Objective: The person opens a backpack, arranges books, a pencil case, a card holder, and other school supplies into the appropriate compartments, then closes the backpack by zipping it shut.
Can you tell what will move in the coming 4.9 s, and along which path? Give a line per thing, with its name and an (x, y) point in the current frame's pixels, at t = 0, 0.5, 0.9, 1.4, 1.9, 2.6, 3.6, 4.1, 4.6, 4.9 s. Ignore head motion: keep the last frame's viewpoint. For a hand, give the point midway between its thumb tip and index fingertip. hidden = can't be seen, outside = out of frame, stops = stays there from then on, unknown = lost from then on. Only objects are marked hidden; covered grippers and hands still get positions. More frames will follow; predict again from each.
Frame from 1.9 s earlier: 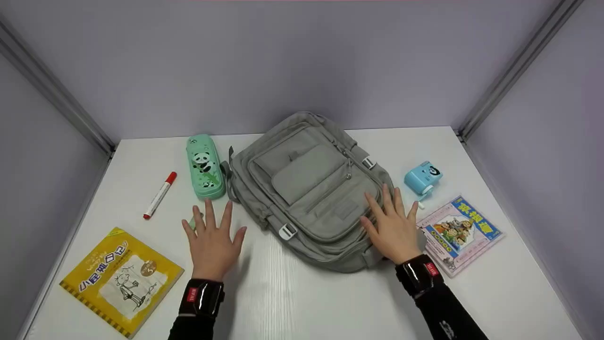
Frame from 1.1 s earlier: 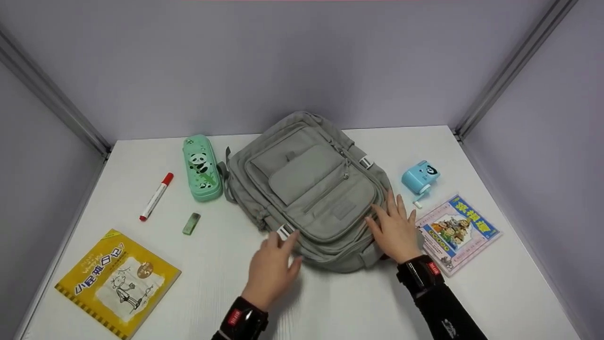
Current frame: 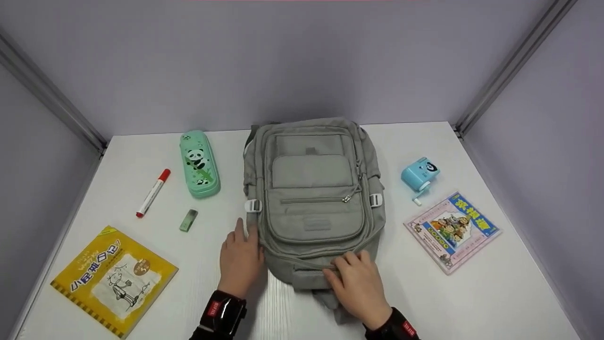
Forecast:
left hand: (258, 238) (300, 268) (274, 264) (251, 249) (315, 298) (272, 261) (324, 264) (330, 253) (322, 265) (300, 271)
right hand: (329, 269) (360, 245) (348, 261) (322, 268) (369, 213) (352, 235) (345, 243) stops

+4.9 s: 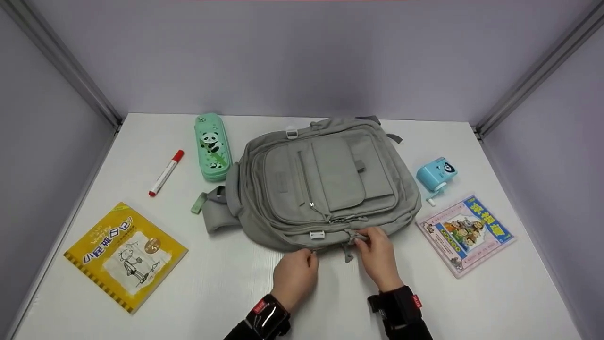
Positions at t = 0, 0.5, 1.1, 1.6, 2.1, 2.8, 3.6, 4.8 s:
left hand: (310, 262) (284, 258) (274, 255) (257, 240) (260, 243) (265, 242) (246, 240) (252, 229)
right hand: (355, 237) (332, 242) (302, 255) (332, 254) (356, 248) (297, 246) (349, 245) (296, 252)

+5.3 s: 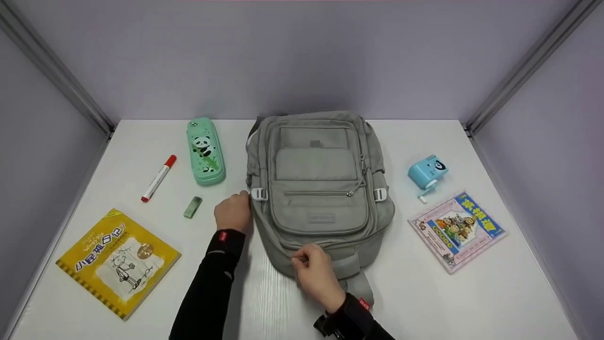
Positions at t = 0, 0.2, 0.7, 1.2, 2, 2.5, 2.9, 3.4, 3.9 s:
left hand: (241, 202) (242, 198) (234, 207) (240, 229) (182, 268) (120, 293) (120, 292) (113, 286) unknown
right hand: (290, 261) (290, 264) (339, 243) (376, 231) (384, 178) (391, 153) stops

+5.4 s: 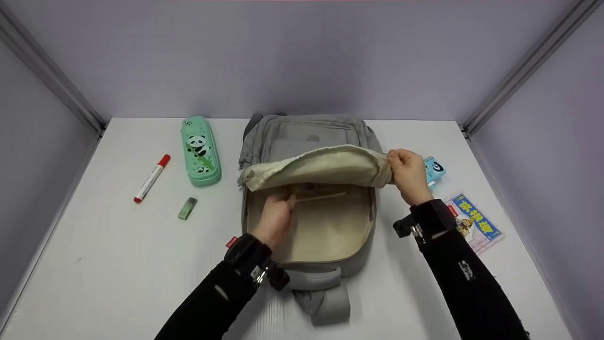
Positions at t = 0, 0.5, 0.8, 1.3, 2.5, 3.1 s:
pink illustrated book: (468, 227) (468, 227) (468, 227) hidden (451, 226) (452, 226)
left hand: (296, 193) (255, 198) (253, 225) (256, 231) (254, 234) (255, 228)
right hand: (386, 157) (381, 176) (381, 197) unknown

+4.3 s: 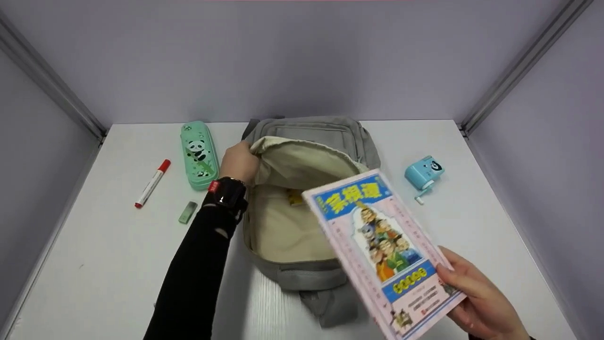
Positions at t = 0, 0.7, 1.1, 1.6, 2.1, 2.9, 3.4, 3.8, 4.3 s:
gray backpack: hidden (312, 199) (312, 199) (312, 198) (311, 197) (310, 196) (305, 191) stops
pink illustrated book: hidden (321, 210) (312, 204) (304, 201) hidden hidden hidden hidden hidden

